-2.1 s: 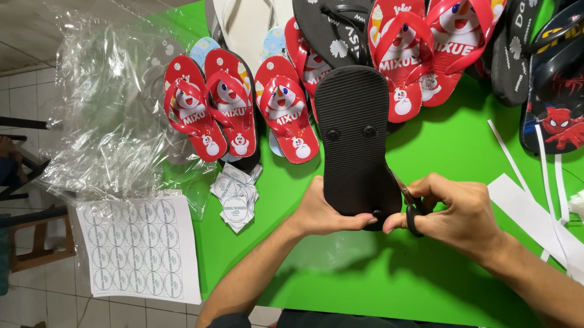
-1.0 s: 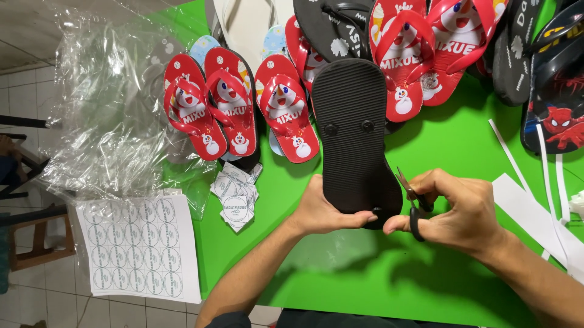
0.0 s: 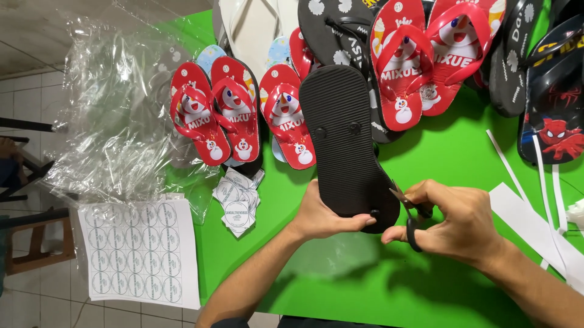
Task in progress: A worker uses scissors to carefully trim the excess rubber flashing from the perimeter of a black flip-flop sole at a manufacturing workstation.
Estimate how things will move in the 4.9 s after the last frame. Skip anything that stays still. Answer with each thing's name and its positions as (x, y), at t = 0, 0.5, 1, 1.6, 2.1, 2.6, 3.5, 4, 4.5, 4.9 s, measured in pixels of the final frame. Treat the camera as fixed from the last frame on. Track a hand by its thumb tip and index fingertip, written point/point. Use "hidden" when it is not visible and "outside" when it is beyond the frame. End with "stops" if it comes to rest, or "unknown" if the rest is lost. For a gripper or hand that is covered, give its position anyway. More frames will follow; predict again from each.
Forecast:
black flip-flop with ribbed sole: (345, 150) (345, 150) (323, 144) (307, 144) (293, 153) (292, 166) (295, 170) (296, 169) stops
small black-handled scissors: (409, 210) (409, 208) (412, 203) (402, 205) (405, 211) (399, 215) (403, 217) (401, 219) (401, 217) (412, 216)
left hand: (374, 216)/(367, 196) (372, 215)/(363, 195) (363, 204)/(353, 176) (360, 200)/(349, 173) (348, 198)/(340, 182) (352, 206)/(347, 191) (356, 210)/(351, 195) (356, 209)/(350, 194) stops
right hand: (380, 243)/(413, 204) (383, 236)/(399, 196) (391, 229)/(424, 198) (389, 226)/(414, 208) (388, 236)/(395, 198) (381, 231)/(392, 201) (384, 222)/(398, 206) (378, 236)/(398, 209) (379, 229)/(395, 203) (384, 234)/(405, 205)

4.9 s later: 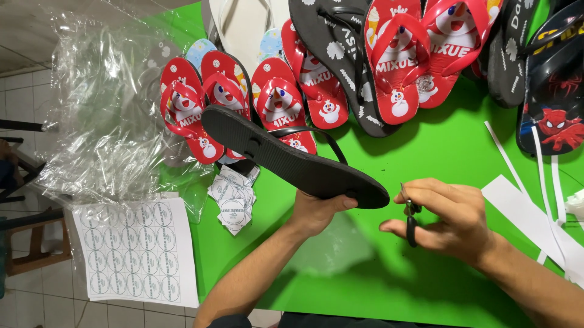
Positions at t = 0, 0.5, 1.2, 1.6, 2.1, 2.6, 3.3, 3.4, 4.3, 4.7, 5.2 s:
black flip-flop with ribbed sole: (292, 160) (297, 163) (294, 158) (294, 161) (298, 158) (297, 155) (300, 152) (300, 154) (295, 149) stops
small black-handled scissors: (410, 211) (402, 212) (406, 212) (402, 213) (409, 210) (404, 212) (404, 210) (403, 210) (404, 201) stops
right hand: (382, 230)/(403, 200) (377, 228)/(398, 199) (378, 230)/(402, 203) (378, 227)/(395, 199) (382, 224)/(404, 202) (382, 224)/(394, 197) (377, 229)/(401, 192) (378, 226)/(398, 197) (386, 209)/(399, 186) (383, 216)/(401, 185) (382, 206)/(400, 181)

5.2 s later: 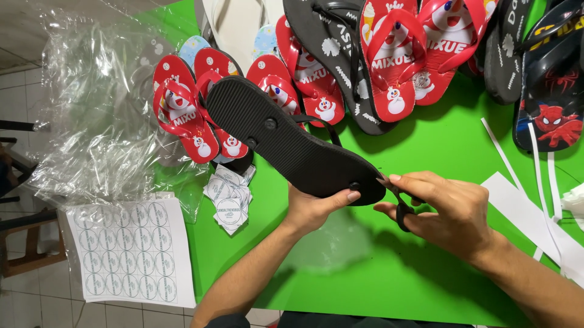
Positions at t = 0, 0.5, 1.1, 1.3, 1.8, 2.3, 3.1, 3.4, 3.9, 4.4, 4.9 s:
black flip-flop with ribbed sole: (292, 146) (297, 148) (294, 147) (291, 147) (296, 149) (292, 150) (289, 153) (289, 158) (290, 161) stops
small black-handled scissors: (399, 198) (400, 200) (405, 200) (401, 200) (402, 199) (400, 203) (401, 208) (399, 209) (404, 214) (401, 215) (407, 210)
left hand: (356, 190)/(345, 174) (358, 194)/(347, 174) (358, 194)/(346, 175) (355, 192)/(343, 173) (359, 195)/(347, 175) (357, 195)/(347, 179) (354, 196)/(344, 182) (354, 198)/(345, 184) (353, 202)/(345, 186) (355, 208)/(350, 196) (353, 207)/(346, 190)
right hand: (378, 205)/(396, 180) (384, 204)/(396, 181) (386, 208)/(400, 182) (379, 210)/(395, 184) (384, 205)/(396, 181) (375, 217)/(394, 184) (374, 227)/(400, 187) (374, 225)/(395, 191) (377, 236)/(403, 195) (378, 225)/(398, 197) (382, 231)/(407, 188)

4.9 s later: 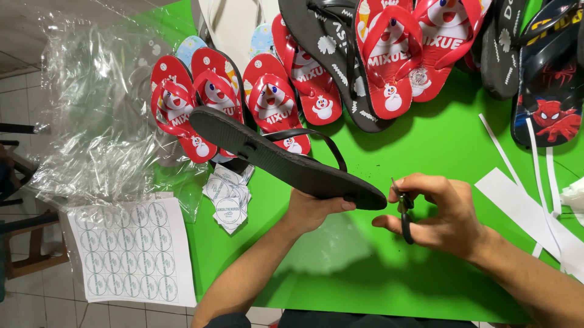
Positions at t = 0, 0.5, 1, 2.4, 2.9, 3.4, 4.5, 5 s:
black flip-flop with ribbed sole: (287, 162) (313, 153) (329, 145) (290, 187) (293, 175) (290, 178) (296, 177) (296, 178)
small black-handled scissors: (403, 207) (417, 203) (439, 174) (407, 196) (400, 210) (396, 209) (400, 216) (401, 218)
left hand: (351, 205)/(344, 188) (369, 211)/(363, 190) (346, 223)/(339, 227) (358, 209)/(340, 176) (350, 192)/(344, 182) (352, 198)/(343, 187) (349, 197)/(346, 190) (349, 200)/(345, 191)
right hand: (378, 229)/(402, 185) (390, 212)/(422, 181) (420, 185)/(427, 148) (391, 217)/(400, 176) (385, 237)/(388, 193) (385, 238)/(385, 194) (384, 246)/(387, 197) (384, 241)/(385, 200)

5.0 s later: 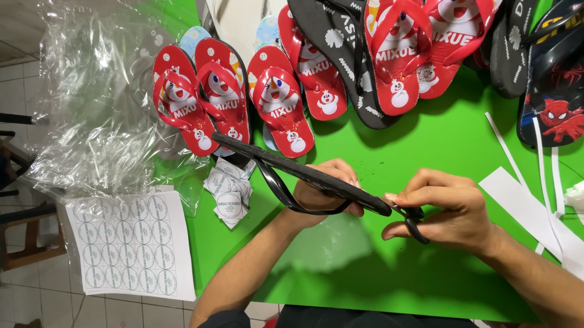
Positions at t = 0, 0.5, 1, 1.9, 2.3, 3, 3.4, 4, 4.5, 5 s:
left hand: (354, 197)/(350, 188) (358, 198)/(351, 188) (360, 204)/(351, 192) (360, 209)/(356, 198) (359, 211)/(354, 197) (358, 211)/(354, 195) (362, 215)/(354, 195) (358, 207)/(355, 198) (360, 209)/(355, 196) (361, 217)/(355, 198)
right hand: (388, 239)/(391, 197) (389, 245)/(390, 203) (388, 240)/(392, 199) (387, 244)/(394, 208) (389, 245)/(393, 207) (390, 252)/(390, 206) (395, 253)/(394, 204) (392, 253)/(390, 207) (395, 258)/(393, 209) (390, 248)/(394, 210)

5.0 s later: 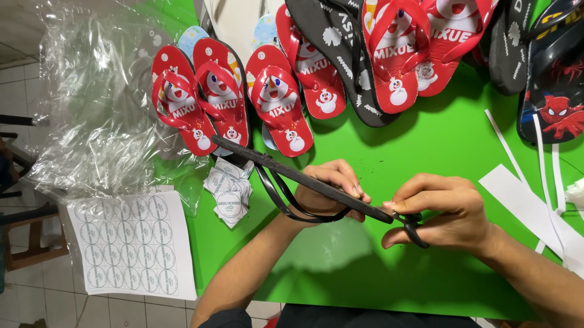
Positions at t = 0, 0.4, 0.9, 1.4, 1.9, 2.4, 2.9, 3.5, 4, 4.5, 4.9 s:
left hand: (359, 216)/(354, 197) (355, 206)/(354, 195) (358, 208)/(354, 195) (357, 205)/(354, 196) (356, 204)/(353, 195) (355, 205)/(354, 196) (362, 211)/(357, 195) (359, 208)/(358, 197) stops

